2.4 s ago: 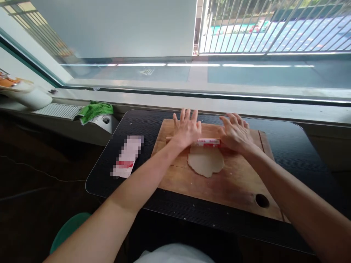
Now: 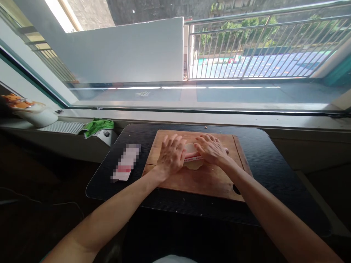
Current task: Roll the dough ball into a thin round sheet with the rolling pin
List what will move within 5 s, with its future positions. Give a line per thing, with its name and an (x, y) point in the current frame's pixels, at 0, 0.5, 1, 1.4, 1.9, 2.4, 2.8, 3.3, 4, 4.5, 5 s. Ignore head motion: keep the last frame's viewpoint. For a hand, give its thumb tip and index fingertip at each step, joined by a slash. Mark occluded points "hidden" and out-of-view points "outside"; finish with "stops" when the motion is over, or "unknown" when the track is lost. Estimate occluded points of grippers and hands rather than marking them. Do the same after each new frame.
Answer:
wooden rolling pin with red label: (193, 157) (194, 156) (194, 153) (194, 155) (195, 146) (192, 142) (193, 143) (192, 141) (194, 146) (194, 142) (191, 140)
left hand: (183, 150)/(184, 142) (183, 141)/(181, 133) (183, 139)/(181, 131) (184, 139)/(181, 132) (184, 133)/(180, 127) (183, 129)/(179, 124) (184, 130)/(179, 125) (183, 127)/(179, 120) (184, 132)/(180, 124) (184, 132)/(181, 124) (183, 129)/(181, 122)
right hand: (197, 143)/(196, 140) (197, 138)/(197, 135) (198, 138)/(198, 134) (198, 138)/(199, 135) (197, 133)/(199, 131) (198, 129)/(200, 128) (198, 130)/(199, 128) (197, 127)/(200, 126) (197, 131)/(198, 130) (197, 130)/(199, 127) (197, 128)/(199, 125)

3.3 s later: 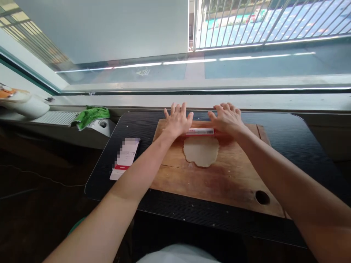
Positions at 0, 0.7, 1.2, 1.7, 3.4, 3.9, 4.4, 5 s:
wooden rolling pin with red label: (201, 131) (205, 139) (204, 134) (201, 130) (226, 127) (227, 125) (206, 151) (202, 141)
flat round dough sheet: (201, 150) (201, 150) (201, 150) (201, 150) (208, 149) (199, 152) stops
left hand: (191, 116)/(185, 106) (192, 121)/(186, 111) (192, 121)/(187, 111) (190, 117)/(188, 109) (196, 148)/(193, 148) (186, 144)/(190, 138) (183, 132)/(185, 127) (188, 120)/(186, 113)
right hand: (209, 115)/(212, 112) (209, 120)/(209, 118) (209, 118)/(211, 114) (208, 115)/(211, 111) (247, 126)/(240, 132) (249, 128)/(242, 133) (222, 142)/(222, 146) (213, 124)/(213, 120)

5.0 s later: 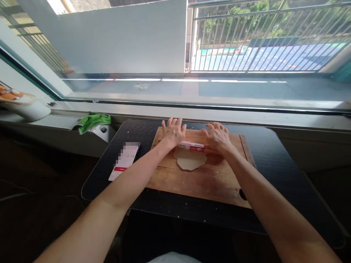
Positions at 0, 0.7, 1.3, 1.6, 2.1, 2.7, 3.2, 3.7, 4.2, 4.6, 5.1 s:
left hand: (183, 129)/(182, 122) (184, 138)/(181, 130) (184, 125)/(180, 119) (183, 133)/(180, 125) (182, 126)/(179, 119) (181, 125)/(178, 118) (181, 128)/(178, 120) (181, 130)/(179, 122) (181, 132)/(179, 123) (181, 131)/(180, 122) (182, 129)/(180, 120)
right hand: (203, 133)/(204, 130) (199, 141)/(200, 137) (199, 128)/(203, 124) (197, 136)/(198, 129) (197, 129)/(200, 122) (197, 127)/(200, 123) (196, 130)/(198, 127) (196, 133)/(197, 131) stops

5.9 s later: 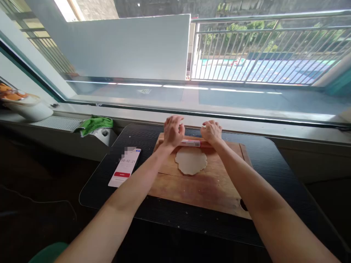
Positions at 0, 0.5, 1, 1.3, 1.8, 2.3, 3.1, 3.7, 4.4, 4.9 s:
wooden rolling pin with red label: (193, 143) (213, 148) (223, 150) (222, 150) (220, 152) (211, 166) (211, 157) (211, 160) (210, 151) (212, 158)
flat round dough sheet: (191, 160) (192, 162) (198, 164) (192, 166) (193, 166) (186, 165) stops
left hand: (181, 125)/(183, 120) (183, 157)/(174, 156) (189, 154)/(190, 149) (186, 155)/(190, 151) (193, 164)/(192, 161) (182, 183)/(186, 174) (185, 185)/(187, 177) stops
right hand: (204, 127)/(204, 126) (229, 145)/(228, 150) (242, 150)/(238, 152) (242, 150)/(239, 154) (235, 150)/(235, 155) (206, 145)/(206, 147) (189, 141)/(191, 137) (190, 142)/(190, 137) (192, 135)/(193, 130) (196, 146)/(200, 152)

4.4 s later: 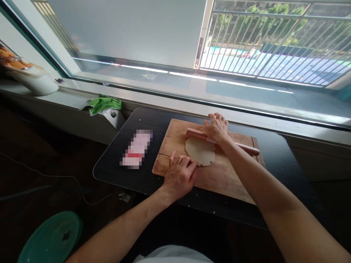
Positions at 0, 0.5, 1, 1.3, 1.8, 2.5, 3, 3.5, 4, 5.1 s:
wooden rolling pin with red label: (222, 142) (224, 148) (233, 148) (237, 157) (237, 155) (232, 150) (236, 155) (236, 162) (234, 153) (234, 161)
flat round dough sheet: (200, 150) (200, 150) (200, 150) (200, 150) (200, 150) (200, 151) (198, 155) (198, 161) (200, 156) (197, 160)
left hand: (195, 170)/(199, 164) (194, 170)/(198, 164) (195, 170)/(199, 163) (196, 170)/(199, 163) (196, 172)/(199, 164) (190, 148)/(188, 147) (185, 145)/(186, 144) (189, 160)/(190, 160) (188, 161)/(191, 162) (187, 161)/(191, 163)
right hand: (205, 123)/(206, 119) (209, 135)/(210, 142) (196, 126)/(196, 125) (197, 136)/(197, 133) (198, 134)/(198, 129) (222, 137)/(221, 144) (226, 141)/(223, 149) (197, 134)/(198, 131) (199, 133)/(198, 127) (197, 135)/(195, 130)

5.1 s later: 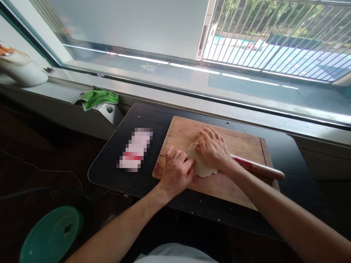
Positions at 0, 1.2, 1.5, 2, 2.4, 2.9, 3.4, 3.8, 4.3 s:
wooden rolling pin with red label: (242, 163) (237, 149) (253, 154) (250, 155) (247, 156) (244, 157) (245, 162) stops
flat round dough sheet: (202, 161) (204, 157) (211, 160) (213, 162) (206, 154) (206, 156) (203, 157) (201, 157) (201, 154)
left hand: (191, 162)/(195, 164) (190, 157)/(189, 156) (193, 155)/(198, 150) (202, 154)/(204, 151) (202, 138)/(206, 135) (197, 164)/(199, 163) (197, 165)/(199, 166) stops
right hand: (202, 133)/(200, 127) (232, 136)/(229, 142) (252, 139)/(246, 146) unknown

